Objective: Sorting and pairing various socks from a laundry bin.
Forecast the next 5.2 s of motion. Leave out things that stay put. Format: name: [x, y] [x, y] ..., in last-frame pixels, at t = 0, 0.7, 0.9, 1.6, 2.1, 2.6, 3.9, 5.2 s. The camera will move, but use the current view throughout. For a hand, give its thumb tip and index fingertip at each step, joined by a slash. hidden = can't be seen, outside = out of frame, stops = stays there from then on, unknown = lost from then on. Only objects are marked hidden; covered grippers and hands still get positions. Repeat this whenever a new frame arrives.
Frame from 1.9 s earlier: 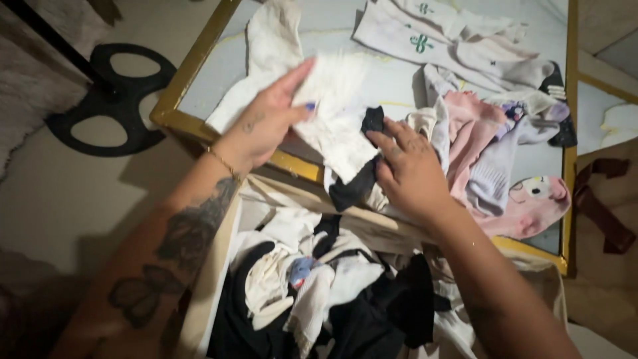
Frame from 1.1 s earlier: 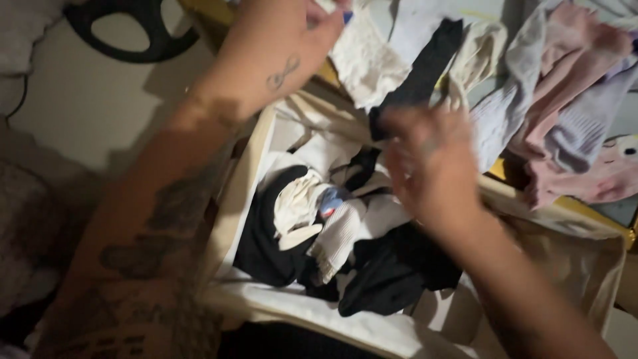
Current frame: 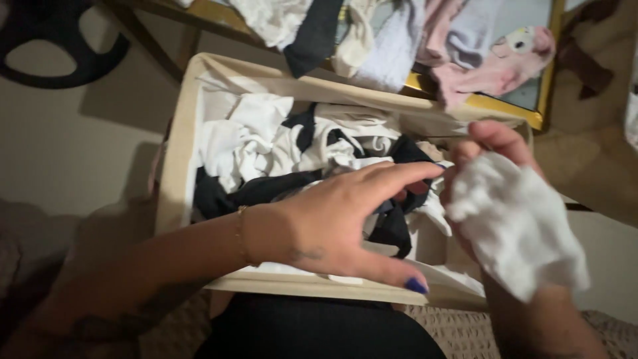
white ankle sock: [516, 224] [438, 230] [393, 212] [407, 193] outside outside [394, 54] [394, 54]
left hand: [415, 279]/[429, 171] [379, 237]/[386, 204] [341, 197]/[349, 182] [338, 184]/[347, 160] outside outside [303, 146]/[309, 124] [246, 143]/[255, 117]
right hand: [499, 159]/[482, 133] [475, 215]/[467, 175] [450, 234]/[432, 215] [459, 221]/[459, 188] [392, 67]/[382, 60] [372, 59]/[373, 37] [360, 220]/[341, 181] [421, 244]/[387, 228]

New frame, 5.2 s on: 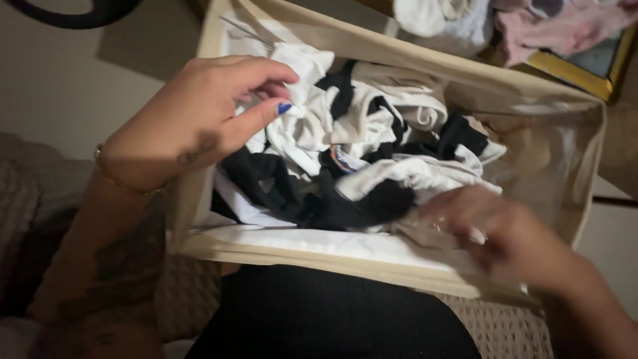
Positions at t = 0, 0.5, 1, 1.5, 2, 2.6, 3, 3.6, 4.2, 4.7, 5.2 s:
long white textured sock: [409, 177] [447, 182] [406, 171] [416, 180] [489, 208] [494, 191] [450, 186] [474, 184] [417, 175] [423, 162] [415, 158]
left hand: [283, 104]/[294, 77] [387, 184]/[381, 177] [394, 145]/[410, 155] [371, 135]/[373, 153] [370, 174]/[364, 163] [508, 235]/[493, 193] [447, 195]/[453, 184] [437, 177]/[471, 143] [392, 150]/[394, 131] [401, 165]/[423, 141] [382, 143]/[405, 135]
right hand: [462, 232]/[425, 211] [524, 182]/[512, 173] [426, 207]/[418, 130] [500, 204]/[492, 199] outside [524, 225]/[506, 192] [469, 181]/[461, 166] [551, 177]/[477, 146] [444, 209]/[423, 181] [442, 178]/[438, 154] [426, 179]/[433, 155]

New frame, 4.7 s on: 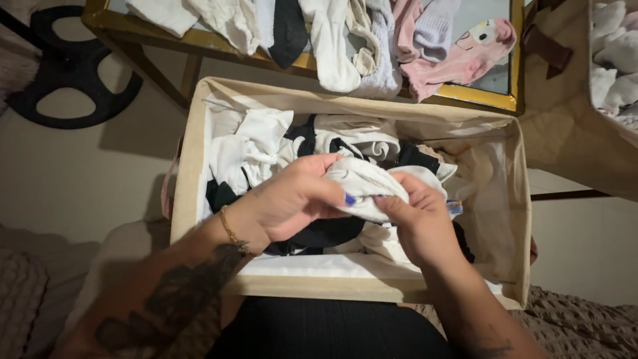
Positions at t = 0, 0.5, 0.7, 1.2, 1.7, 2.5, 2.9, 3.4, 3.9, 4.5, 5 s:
long white textured sock: [365, 186] [361, 185] [361, 186] [351, 184] [374, 197] [357, 157] [369, 178] [364, 195] [371, 202] [350, 201] [355, 182]
left hand: [343, 191]/[362, 170] [333, 177]/[352, 168] [337, 177]/[355, 173] [336, 178]/[339, 177] [349, 214]/[374, 194] [356, 182]/[362, 179] [373, 213]/[383, 199] [248, 158]/[270, 153] [253, 208]/[252, 199] [264, 225]/[278, 209] [270, 173]/[274, 188]
right hand: [385, 197]/[381, 179] [374, 201]/[377, 180] [390, 182]/[385, 174] [367, 202]/[354, 177] [411, 175]/[379, 166] [404, 185]/[395, 181] [430, 183]/[405, 168] [545, 187]/[517, 189] [517, 216]/[524, 221] [433, 219]/[424, 207] [458, 192]/[453, 189]

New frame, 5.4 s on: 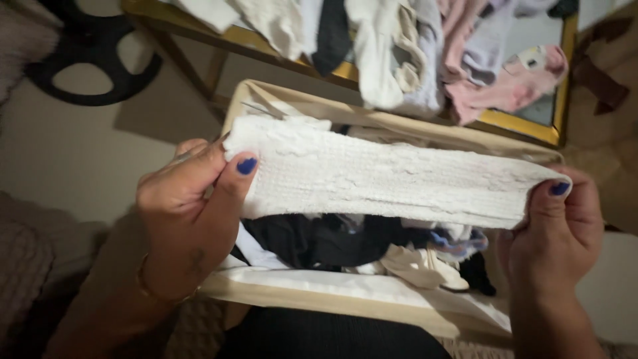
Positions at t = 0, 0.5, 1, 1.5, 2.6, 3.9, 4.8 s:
long white textured sock: [389, 177] [306, 121] [215, 70] outside outside stops
short off-white sock: hidden hidden hidden hidden hidden [529, 186] [377, 159]
left hand: [251, 156]/[252, 139] [180, 142]/[170, 131] [114, 92]/[112, 79] [159, 34]/outside [266, 144]/[265, 120] [274, 164]/[280, 135] [394, 141]/[391, 114]
right hand: [555, 183]/[542, 186] [449, 77]/[429, 77] [328, 2]/[320, 1] outside [358, 189]/[334, 164] [548, 188]/[536, 159] [418, 172]/[408, 148]

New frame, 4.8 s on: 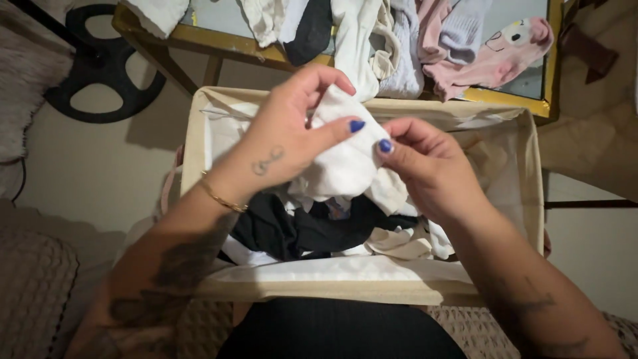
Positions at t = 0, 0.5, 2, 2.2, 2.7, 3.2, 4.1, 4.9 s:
short off-white sock: [341, 145] [431, 129] outside outside [366, 13] stops
smooth white crew sock: hidden hidden hidden hidden [382, 175] [414, 199] [367, 165] [392, 144]
left hand: [357, 124]/[354, 97] [338, 171]/[335, 160] [381, 25]/outside [379, 14]/outside [307, 109]/[320, 94] [302, 151]/[310, 134] [344, 174]/[347, 160] [385, 191]/[393, 155]
right hand: [393, 154]/[382, 130] [514, 116]/[505, 101] [404, 2]/outside [403, 6]/outside [422, 149]/[412, 133] [427, 205]/[419, 192] [434, 156]/[436, 136] [388, 194]/[398, 165]

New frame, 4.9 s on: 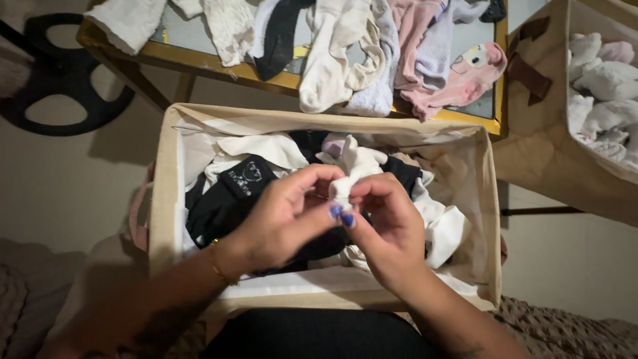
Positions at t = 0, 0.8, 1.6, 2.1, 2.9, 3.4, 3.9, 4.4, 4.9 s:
smooth white crew sock: [349, 175] [341, 215] [332, 198] [360, 212] [362, 206] [363, 211] [360, 193] [344, 220] [348, 211]
left hand: [342, 218]/[350, 185] [325, 227]/[339, 194] [317, 159]/[308, 152] [319, 226]/[351, 223] [329, 198]/[348, 173] [353, 237]/[361, 254] [280, 193]/[290, 183] [252, 218]/[254, 211] [271, 194]/[264, 191]
right hand: [346, 220]/[354, 194] [374, 239]/[361, 222] [353, 240]/[331, 221] [396, 201]/[398, 197] [395, 191]/[356, 179] [401, 188]/[367, 186] [479, 199]/[483, 192] [468, 253]/[474, 253] [448, 206]/[434, 196]

